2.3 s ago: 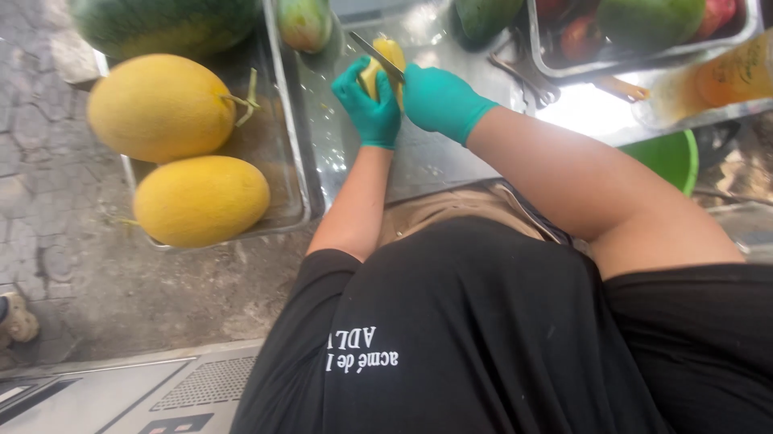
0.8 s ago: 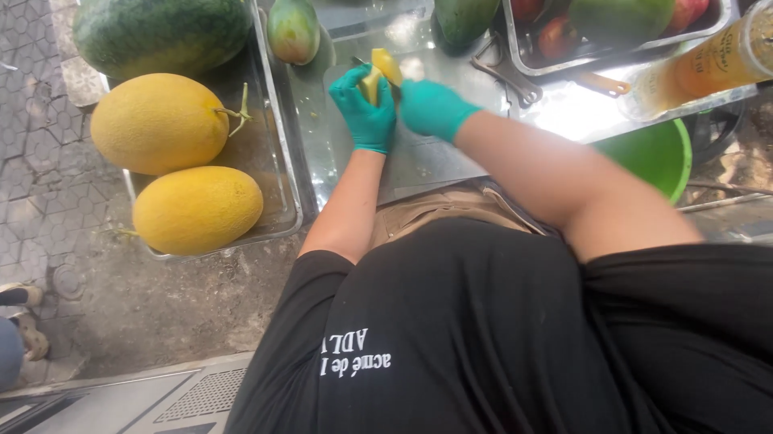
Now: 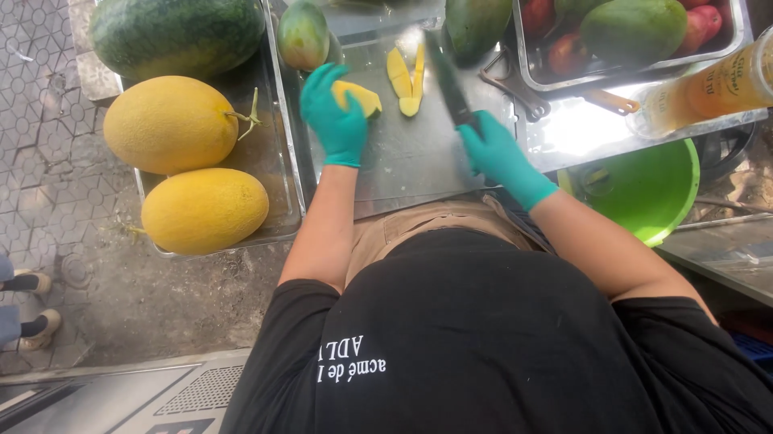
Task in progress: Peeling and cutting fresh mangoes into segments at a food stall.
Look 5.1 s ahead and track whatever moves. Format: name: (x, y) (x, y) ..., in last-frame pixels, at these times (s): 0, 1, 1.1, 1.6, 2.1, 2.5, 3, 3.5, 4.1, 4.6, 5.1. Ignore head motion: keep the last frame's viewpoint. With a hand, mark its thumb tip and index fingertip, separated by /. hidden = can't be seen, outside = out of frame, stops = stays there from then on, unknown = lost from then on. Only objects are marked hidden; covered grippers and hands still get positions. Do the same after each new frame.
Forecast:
black-handled knife: (449, 84) (533, 80) (536, 84) (490, 130) (434, 116) (444, 86) (423, 186) (421, 184) (411, 168) (424, 148) (413, 161)
large partly peeled mango piece: (356, 99) (353, 96) (353, 96) (384, 126) (404, 153) (386, 118) (384, 120) (386, 125) (400, 140) (407, 140) (388, 150)
left hand: (341, 85)/(329, 69) (379, 11)/outside (383, 58)/(350, 47) (381, 143)/(372, 99) (398, 166)/(403, 121) (366, 101)/(367, 50) (353, 89)/(379, 65) (359, 95)/(386, 74) (366, 115)/(386, 93) (370, 108)/(406, 98) (346, 130)/(365, 116)
right hand: (456, 132)/(457, 130) (528, 142)/(523, 133) (530, 145)/(525, 129) (479, 164)/(481, 132) (419, 151)/(421, 147) (439, 140)/(431, 137) (458, 214)/(467, 199) (455, 211)/(470, 203) (443, 196)/(454, 189) (448, 193)/(446, 209) (435, 201)/(437, 206)

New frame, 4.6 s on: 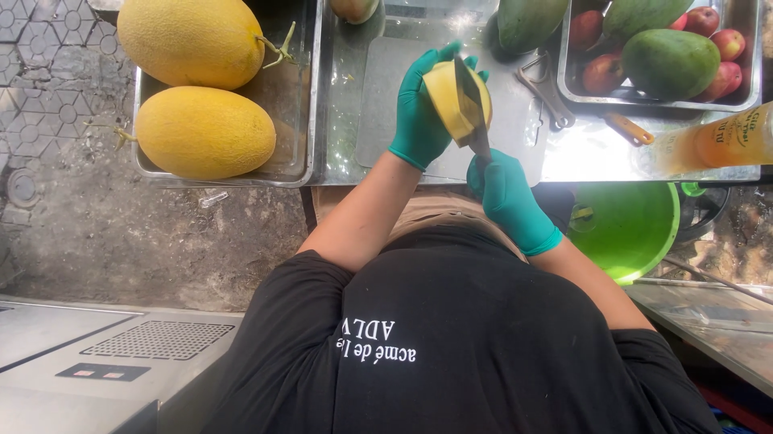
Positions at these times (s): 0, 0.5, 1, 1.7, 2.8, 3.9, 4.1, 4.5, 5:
black-handled knife: (472, 111) (458, 122) (443, 126) (438, 122) (441, 143) (435, 133) (457, 133) (421, 130) (442, 84)
large partly peeled mango piece: (457, 100) (433, 107) (432, 113) (418, 109) (411, 93) (414, 104) (390, 90) (261, 78) (239, 142)
small yellow mango scrap: hidden hidden hidden hidden hidden (422, 177) (422, 177) (422, 177) (404, 151)
left hand: (429, 59)/(466, 59) (397, 77)/(419, 67) (400, 83)/(421, 73) (380, 87)/(394, 74) (386, 66)/(394, 52) (392, 87)/(404, 78) (360, 71)/(362, 51) (214, 69)/(235, 58) (192, 133)/(197, 101)
right hand: (487, 159)/(475, 180) (471, 165)/(466, 175) (458, 167)/(458, 178) (454, 161)/(450, 173) (470, 178)/(479, 180) (455, 155)/(463, 165) (471, 172)/(470, 187) (432, 181)/(445, 153) (411, 150)/(416, 137)

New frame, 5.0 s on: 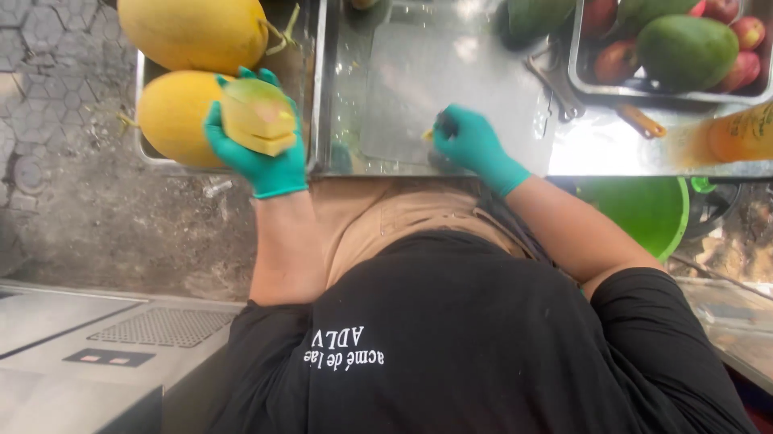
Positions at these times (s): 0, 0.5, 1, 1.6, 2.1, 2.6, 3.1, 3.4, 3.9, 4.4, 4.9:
black-handled knife: (470, 66) (506, 1) (538, 20) (509, 77) (491, 100) (473, 96) (466, 84) (459, 83) (460, 76) (470, 96) (471, 94)
large partly peeled mango piece: (258, 117) (395, 65) (443, 53) (462, 84) (461, 87) (459, 85) (458, 81) (455, 83) (457, 75) (462, 83) (462, 83)
left hand: (212, 105)/(218, 72) (352, 49)/(346, 8) (374, 66)/outside (458, 64)/(445, 36) (444, 77)/(430, 71) (450, 73)/(447, 100) (450, 75)/(447, 106) (447, 75)/(446, 105) (443, 76)/(443, 104) outside (499, 32)/outside
right hand: (431, 136)/(437, 122) (493, 9)/(480, 17) (471, 79)/(496, 74) (504, 97)/(496, 111) (496, 145)/(501, 142) (488, 137)/(497, 136) (482, 119)/(494, 117) (475, 121)/(485, 123) (474, 117)/(484, 115) (480, 121)/(491, 119) (481, 116)/(490, 109)

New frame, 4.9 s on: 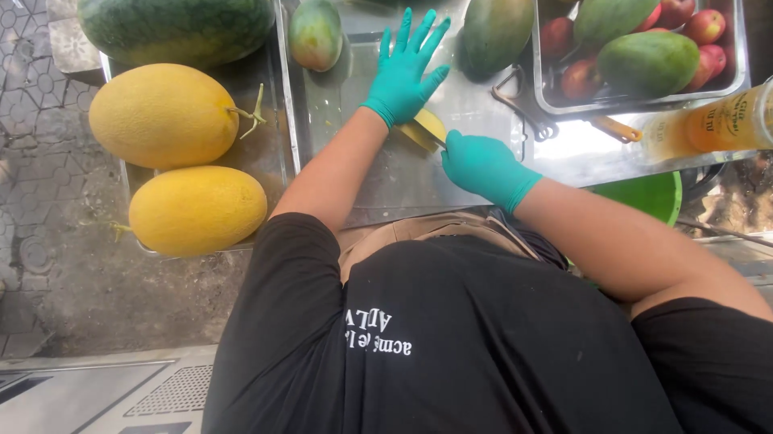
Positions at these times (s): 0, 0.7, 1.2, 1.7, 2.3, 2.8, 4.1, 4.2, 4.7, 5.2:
black-handled knife: (432, 136) (424, 136) (500, 105) (530, 121) (537, 147) (529, 154) (740, 252) (675, 207) (545, 185) (501, 150)
large partly peeled mango piece: (424, 129) (424, 129) (424, 129) (424, 129) (430, 146) (407, 109) hidden hidden hidden hidden
yellow mango wedge: hidden (441, 144) (441, 144) (460, 62) hidden hidden hidden hidden hidden hidden
left hand: (449, 74)/(446, 23) (419, 71)/(411, 28) (426, 106)/(410, 53) (434, 80)/(418, 37) (436, 119)/(446, 81) (408, 111)/(419, 85) (449, 136)/(484, 133) (402, 133)/(445, 126) (394, 96)/(390, 67) (373, 161)/(361, 118)
right hand: (446, 157)/(455, 148) (448, 160)/(460, 156) (508, 133)/(496, 149) (532, 161)/(512, 171) (537, 175)/(514, 183) (520, 193)/(500, 192) (681, 232)/(681, 226) (634, 218)/(633, 201) (555, 227)/(566, 208) (627, 94)/(666, 36)

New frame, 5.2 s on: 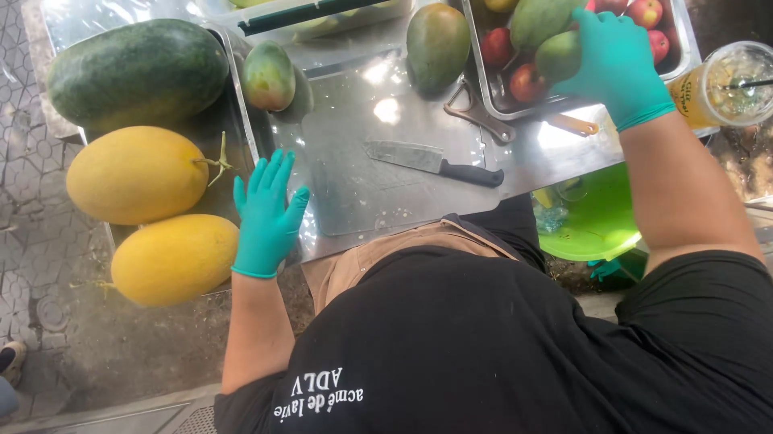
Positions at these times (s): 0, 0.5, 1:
whole green mango: (577, 55) (385, 203) (372, 192)
left hand: (308, 193)/(291, 154) (348, 183)/(400, 177) (377, 220)/(356, 168)
right hand: (562, 81)/(584, 19) (421, 216)/(385, 204) (463, 197)/(452, 172)

